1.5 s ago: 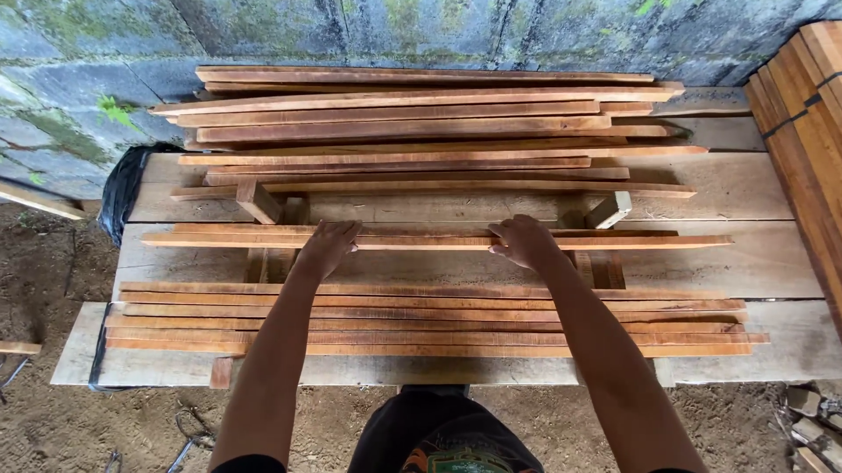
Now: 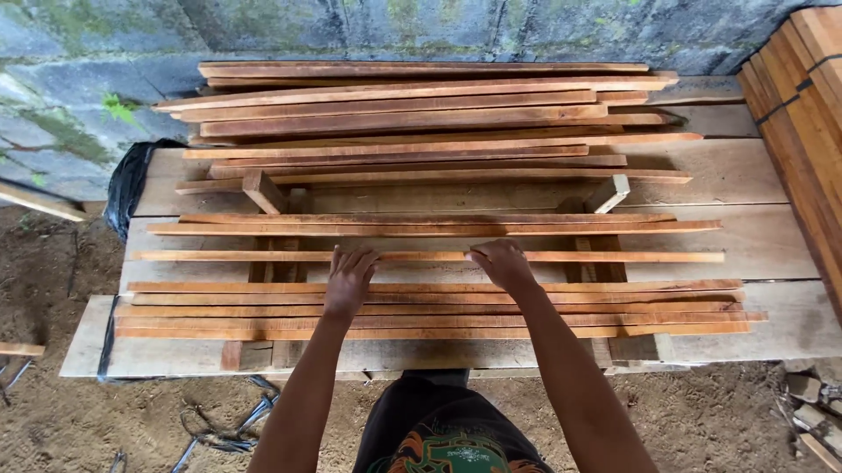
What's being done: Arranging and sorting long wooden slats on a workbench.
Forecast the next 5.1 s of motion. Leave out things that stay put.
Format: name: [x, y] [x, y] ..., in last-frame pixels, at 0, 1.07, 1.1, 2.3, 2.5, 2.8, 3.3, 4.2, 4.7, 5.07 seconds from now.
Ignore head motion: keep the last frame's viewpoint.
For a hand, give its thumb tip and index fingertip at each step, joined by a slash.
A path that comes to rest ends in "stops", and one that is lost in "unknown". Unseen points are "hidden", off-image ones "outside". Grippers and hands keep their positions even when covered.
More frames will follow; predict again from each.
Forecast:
long wooden slat: [428, 256] [427, 241] stops
long wooden slat: [434, 286] [434, 286] [434, 286] [432, 277] [429, 268] [434, 261] [430, 253] [427, 240] [426, 240] [431, 250]
left hand: [377, 264]/[378, 253] [357, 248]/[366, 216] [358, 249]/[366, 217] [387, 281]/[393, 265] [382, 279]/[385, 263] [375, 260]/[379, 250] [355, 265]/[368, 226] [360, 249]/[377, 227] [363, 246]/[370, 231] [386, 301]/[389, 288]
right hand: [468, 256]/[471, 252] [489, 246]/[484, 215] [489, 247]/[485, 215] [466, 287]/[475, 271] [469, 266]/[476, 265] [472, 254]/[484, 251] [489, 263]/[484, 225] [486, 250]/[489, 228] [489, 250]/[486, 218] [475, 299]/[485, 291]

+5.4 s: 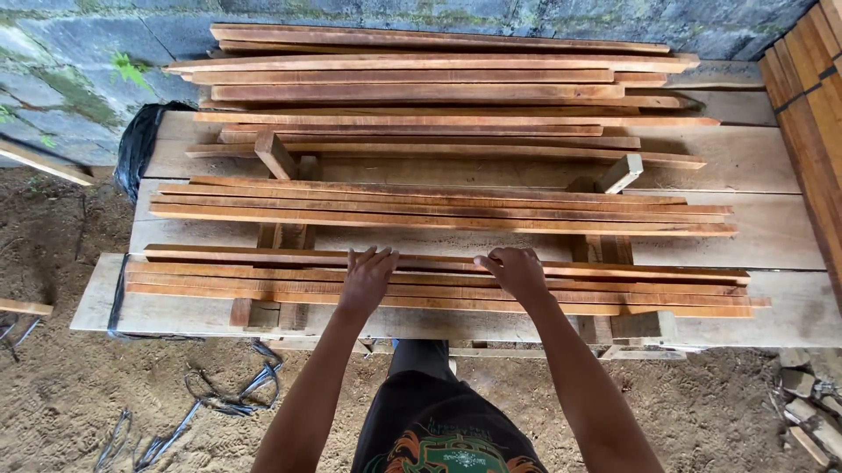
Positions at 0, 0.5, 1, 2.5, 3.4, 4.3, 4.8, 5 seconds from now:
long wooden slat: [443, 263] [445, 249] [443, 234] stops
long wooden slat: [433, 280] [433, 280] [433, 280] [433, 271] [435, 243] [431, 241] [436, 236] [436, 236]
long wooden slat: [443, 293] [443, 293] [443, 293] [443, 293] [443, 293] [443, 293] [442, 284] [449, 272]
left hand: [394, 267]/[399, 256] [390, 259]/[394, 243] [382, 238]/[392, 217] [386, 268]/[385, 264] [385, 244]/[391, 234] [363, 246]/[375, 226] [393, 288]/[397, 278] [389, 285]/[394, 275]
right hand: [478, 262]/[489, 263] [479, 251]/[480, 246] [475, 247]/[486, 228] [474, 268]/[487, 275] [473, 247]/[489, 240] [498, 250]/[499, 221] [468, 285]/[477, 285] [473, 268]/[480, 276]

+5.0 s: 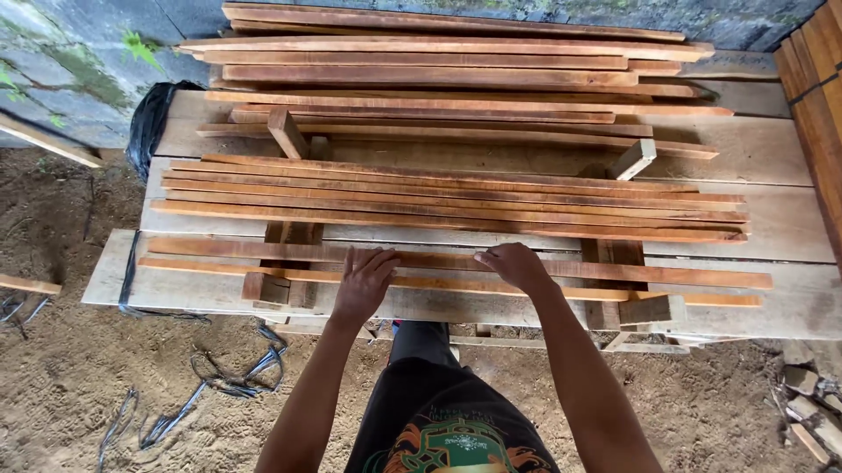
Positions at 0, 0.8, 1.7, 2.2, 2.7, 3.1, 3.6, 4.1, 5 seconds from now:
long wooden slat: [455, 261] [458, 246] [449, 237] stops
long wooden slat: [446, 284] [446, 284] [446, 284] [446, 284] [446, 284] [446, 284] [443, 274] [440, 263] [438, 240]
left hand: [395, 273]/[400, 263] [393, 236]/[392, 225] [365, 244]/[388, 222] [370, 240]/[380, 219] [367, 244]/[376, 223] [380, 264]/[377, 255] [404, 277]/[381, 265] [384, 264]/[385, 255] [371, 246]/[373, 239]
right hand: [480, 258]/[486, 267] [483, 244]/[497, 241] [503, 247]/[500, 218] [505, 240]/[505, 230] [504, 244]/[504, 229] [485, 262]/[499, 258] [478, 275]/[495, 267] [484, 264]/[493, 251] [491, 254]/[505, 225]

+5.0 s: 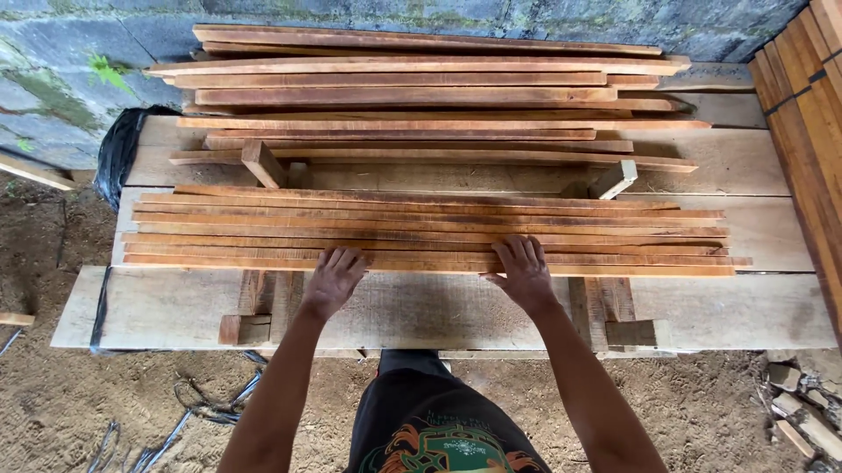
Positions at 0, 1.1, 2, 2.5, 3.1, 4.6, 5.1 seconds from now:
long wooden slat: [437, 256] [437, 256] [437, 256] [437, 256] [437, 256] [434, 266] [441, 278]
long wooden slat: [429, 265] [422, 267] [427, 270] [432, 291] [433, 309] stops
left hand: [362, 273]/[363, 266] [371, 280]/[379, 227] [360, 275]/[379, 227] [341, 285]/[371, 253] [343, 310]/[367, 282] [366, 273]/[365, 258] [365, 283]/[364, 274]
right hand: [483, 276]/[496, 247] [482, 277]/[492, 228] [482, 276]/[494, 229] [526, 284]/[511, 251] [513, 320]/[514, 279] [516, 277]/[524, 260] [518, 285]/[525, 273]

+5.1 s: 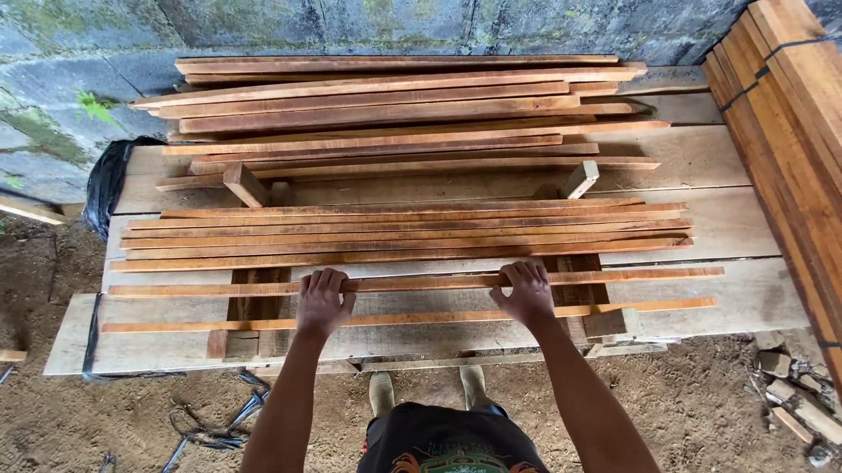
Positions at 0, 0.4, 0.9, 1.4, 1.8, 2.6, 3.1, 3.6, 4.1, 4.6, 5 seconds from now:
long wooden slat: [409, 239] [409, 239] [409, 239] [409, 239] [409, 239] [409, 239] [409, 239] [407, 240] [410, 246] [405, 269] [407, 271]
long wooden slat: [412, 248] [412, 248] [412, 248] [412, 248] [412, 248] [413, 249] [414, 267] [412, 284] stops
long wooden slat: [404, 258] [404, 258] [403, 258] [404, 253] [407, 264] [406, 295] stops
long wooden slat: [418, 282] [419, 300] stops
left hand: [346, 292]/[344, 283] [344, 294]/[342, 300] [343, 273]/[345, 267] [350, 273]/[336, 255] [352, 273]/[344, 260] [343, 269]/[334, 248] [345, 270]/[337, 260] [334, 253]/[332, 239] [342, 257]/[335, 244] [339, 259]/[337, 264] [336, 258]/[339, 261]
right hand: [496, 286]/[501, 274] [493, 287]/[511, 295] [494, 261]/[505, 248] [494, 263]/[505, 253] [492, 266]/[498, 255] [493, 262]/[504, 240] [491, 270]/[498, 258] [501, 247]/[505, 231] [492, 252]/[502, 238] [487, 254]/[503, 264] [493, 251]/[505, 265]

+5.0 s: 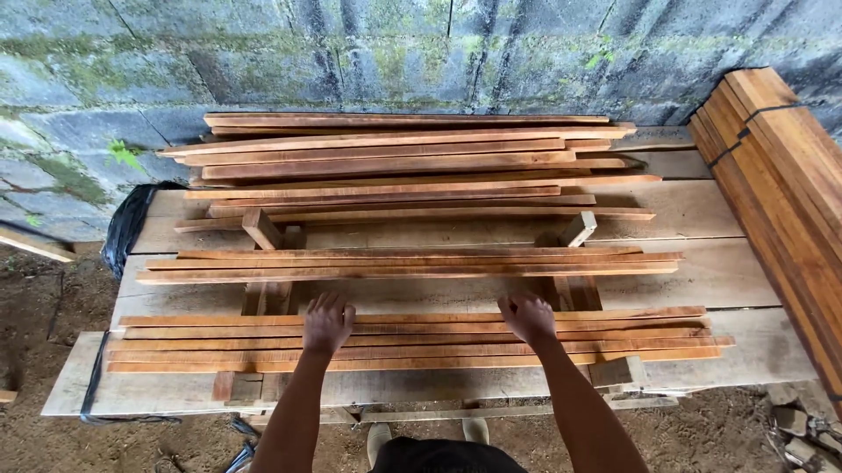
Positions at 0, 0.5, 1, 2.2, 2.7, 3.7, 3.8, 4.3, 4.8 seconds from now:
long wooden slat: [409, 272] [406, 272] [404, 276] [419, 303] [411, 312] stops
left hand: [345, 304]/[347, 308] [339, 292]/[338, 266] [337, 288]/[337, 274] [346, 302]/[342, 301] [339, 291]/[332, 271] stops
right hand: [498, 299]/[510, 313] [499, 287]/[506, 261] [498, 288]/[504, 270] [495, 292]/[508, 299] [502, 279]/[514, 268] stops

